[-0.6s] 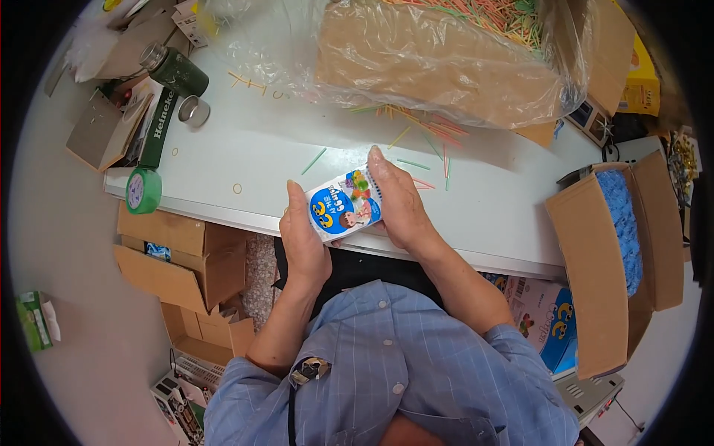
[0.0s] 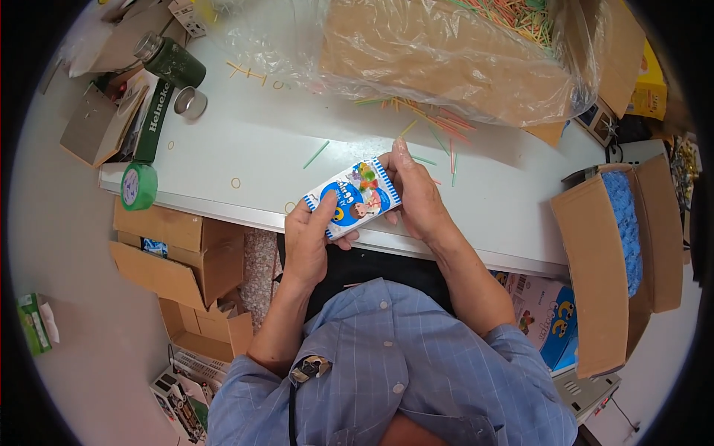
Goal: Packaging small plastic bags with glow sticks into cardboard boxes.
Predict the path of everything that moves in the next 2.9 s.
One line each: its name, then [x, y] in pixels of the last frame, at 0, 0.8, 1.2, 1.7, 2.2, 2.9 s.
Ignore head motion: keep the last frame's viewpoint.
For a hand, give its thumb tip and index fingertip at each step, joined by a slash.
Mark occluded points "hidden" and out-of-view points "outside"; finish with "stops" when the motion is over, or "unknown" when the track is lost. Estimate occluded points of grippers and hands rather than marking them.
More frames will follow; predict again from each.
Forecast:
stack of blue and white printed plastic bags: [351, 198] [333, 190] [324, 202] [169, 237] [223, 141] [252, 129]
left hand: [319, 191]/[345, 194] [334, 212]/[324, 191] [326, 228]/[317, 209] [168, 251]/[174, 235] [221, 142]/[212, 138] [235, 133]/[228, 131]
right hand: [402, 141]/[365, 176] [376, 189]/[382, 149] [358, 174]/[351, 162] [270, 264]/[256, 254] [307, 229]/[300, 222] [365, 204]/[358, 196]

